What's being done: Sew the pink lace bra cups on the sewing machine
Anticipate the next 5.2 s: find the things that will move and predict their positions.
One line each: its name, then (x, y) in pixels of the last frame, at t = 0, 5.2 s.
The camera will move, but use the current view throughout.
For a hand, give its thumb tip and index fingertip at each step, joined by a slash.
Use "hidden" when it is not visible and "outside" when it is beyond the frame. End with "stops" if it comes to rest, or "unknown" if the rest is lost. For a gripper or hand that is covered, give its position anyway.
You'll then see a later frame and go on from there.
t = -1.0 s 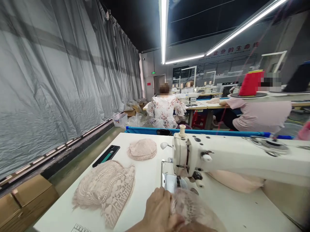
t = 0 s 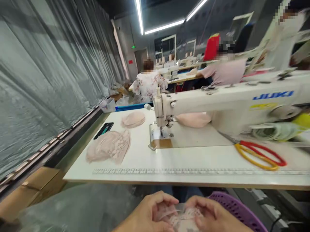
pink lace bra cup: (182, 219) (193, 220)
left hand: outside/(177, 207) (191, 217)/(197, 224)

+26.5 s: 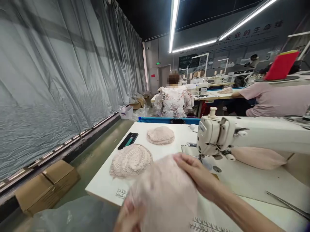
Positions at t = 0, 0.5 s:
pink lace bra cup: (165, 197) (160, 129)
right hand: (172, 153)/(172, 162) (169, 121)/(170, 121)

